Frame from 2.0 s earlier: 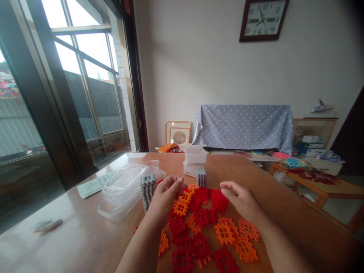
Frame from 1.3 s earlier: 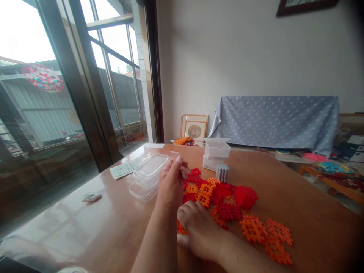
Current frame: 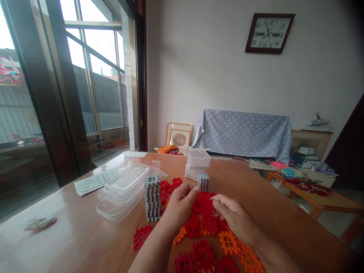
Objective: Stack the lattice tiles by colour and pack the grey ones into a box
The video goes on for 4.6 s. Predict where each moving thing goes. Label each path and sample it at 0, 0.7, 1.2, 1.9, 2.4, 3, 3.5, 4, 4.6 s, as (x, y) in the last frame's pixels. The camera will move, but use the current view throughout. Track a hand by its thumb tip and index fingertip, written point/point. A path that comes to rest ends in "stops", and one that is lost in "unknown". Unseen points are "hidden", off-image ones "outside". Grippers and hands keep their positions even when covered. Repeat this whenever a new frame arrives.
red lattice tile: (208, 203) (236, 193) (230, 197) stops
left hand: (201, 188)/(200, 196) (225, 211)/(223, 214) (234, 239)/(228, 234) (216, 190)/(218, 196) (218, 183)/(224, 197) (224, 184)/(230, 197) (224, 184)/(228, 196) (228, 191)/(219, 196) (229, 194)/(223, 202)
right hand: (213, 201)/(210, 209) (235, 201)/(233, 184) (233, 205)/(230, 188) (243, 186)/(234, 189) (239, 187)/(224, 194) stops

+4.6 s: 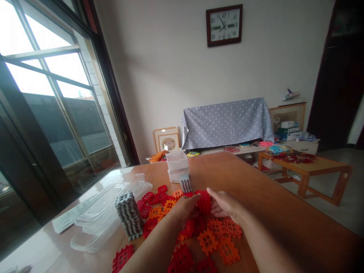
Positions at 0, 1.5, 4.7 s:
stack of red lattice tiles: (204, 202) (219, 194) (205, 182)
red lattice tile: (202, 194) (217, 186) (205, 176)
left hand: (202, 192)/(200, 201) (218, 190)/(217, 195) (199, 171)/(203, 179)
right hand: (207, 188)/(207, 200) (220, 187)/(222, 196) (214, 172)/(212, 177)

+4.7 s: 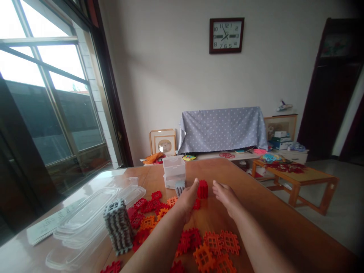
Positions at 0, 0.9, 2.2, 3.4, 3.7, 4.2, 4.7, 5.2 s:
orange lattice tile: (163, 214) (163, 214) (163, 214) (165, 212) (165, 212) (180, 214) (204, 218) (203, 224)
left hand: (199, 180)/(202, 188) (186, 253)/(186, 258) (183, 260)/(183, 247) (167, 222)/(164, 212) (164, 224)/(161, 212) (181, 227)/(178, 207) (187, 243)/(192, 238) outside/(198, 258)
right hand: (214, 180)/(211, 186) (187, 233)/(196, 243) (201, 242)/(200, 235) (211, 219)/(214, 219) (209, 224)/(211, 220) (188, 214)/(187, 206) (204, 212)/(203, 211) (206, 214)/(206, 215)

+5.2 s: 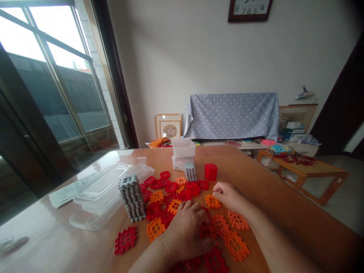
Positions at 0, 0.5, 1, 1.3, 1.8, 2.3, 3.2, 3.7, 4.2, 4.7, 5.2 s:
orange lattice tile: (207, 233) (203, 215) (198, 199) (194, 199) (198, 197) (216, 193) (213, 201) stops
orange lattice tile: (175, 206) (175, 206) (175, 206) (175, 206) (175, 206) (175, 206) (175, 206) (175, 208) (174, 209) (197, 194) (196, 197)
left hand: (215, 248)/(210, 229) (207, 231)/(208, 232) (196, 197)/(194, 197) (199, 200)/(196, 196) (191, 192)/(194, 194) (211, 219)/(214, 216) (206, 225)/(209, 219) (173, 214)/(179, 201) (174, 214)/(179, 201) (199, 208)/(194, 188) (193, 197)/(188, 200)
right hand: (215, 194)/(215, 195) (213, 189)/(213, 191) (205, 205)/(197, 192) (196, 211)/(191, 188) (198, 207)/(192, 186) (220, 199)/(213, 185) (219, 205)/(212, 193) (213, 198)/(209, 189) (210, 196)/(206, 188) (197, 196)/(196, 199) (200, 207)/(196, 186)

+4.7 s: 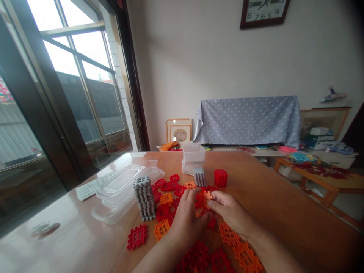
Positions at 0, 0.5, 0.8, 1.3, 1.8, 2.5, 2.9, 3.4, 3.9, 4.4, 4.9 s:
orange lattice tile: (206, 197) (205, 200) (211, 199) (222, 205) stops
orange lattice tile: (229, 234) (229, 234) (229, 234) (229, 234) (229, 234) (229, 234) (229, 234) (229, 234) (231, 233) (220, 214) (210, 197)
left hand: (208, 213)/(203, 192) (201, 200)/(197, 203) (203, 201)/(199, 203) (202, 200)/(199, 204) (202, 200)/(200, 204) (203, 201)/(200, 206) (224, 241)/(226, 233) (230, 243)/(224, 240) (230, 245)/(224, 241) (215, 206)/(212, 217) (203, 198)/(202, 201)
right hand: (206, 200)/(204, 203) (209, 212)/(205, 190) (216, 208)/(210, 191) (228, 212)/(223, 201) (229, 217)/(222, 198) (229, 216)/(221, 199) (227, 198)/(223, 188) (226, 196)/(222, 188) (224, 196)/(221, 189) (226, 190)/(221, 186) (216, 194)/(214, 195)

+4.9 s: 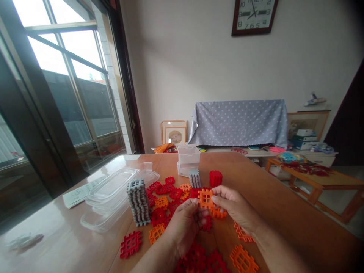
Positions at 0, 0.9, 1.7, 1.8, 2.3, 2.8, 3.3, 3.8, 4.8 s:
orange lattice tile: (206, 199) (207, 201) (217, 205) stops
orange lattice tile: (243, 232) (243, 232) (243, 232) (243, 232) (243, 232) (246, 236) (240, 216) (203, 207) (220, 202)
left hand: (199, 201)/(198, 203) (201, 205)/(195, 205) (199, 201)/(196, 206) (199, 202)/(196, 207) (201, 203)/(196, 208) (202, 205)/(196, 211) (202, 207)/(197, 212) (208, 209)/(201, 205) (199, 200)/(197, 205)
right hand: (212, 196)/(209, 197) (205, 209)/(203, 191) (222, 214)/(216, 202) (222, 214)/(215, 202) (234, 217)/(234, 208) (239, 229)/(244, 218) (234, 213)/(236, 207) (210, 202)/(204, 202) (223, 208)/(219, 195)

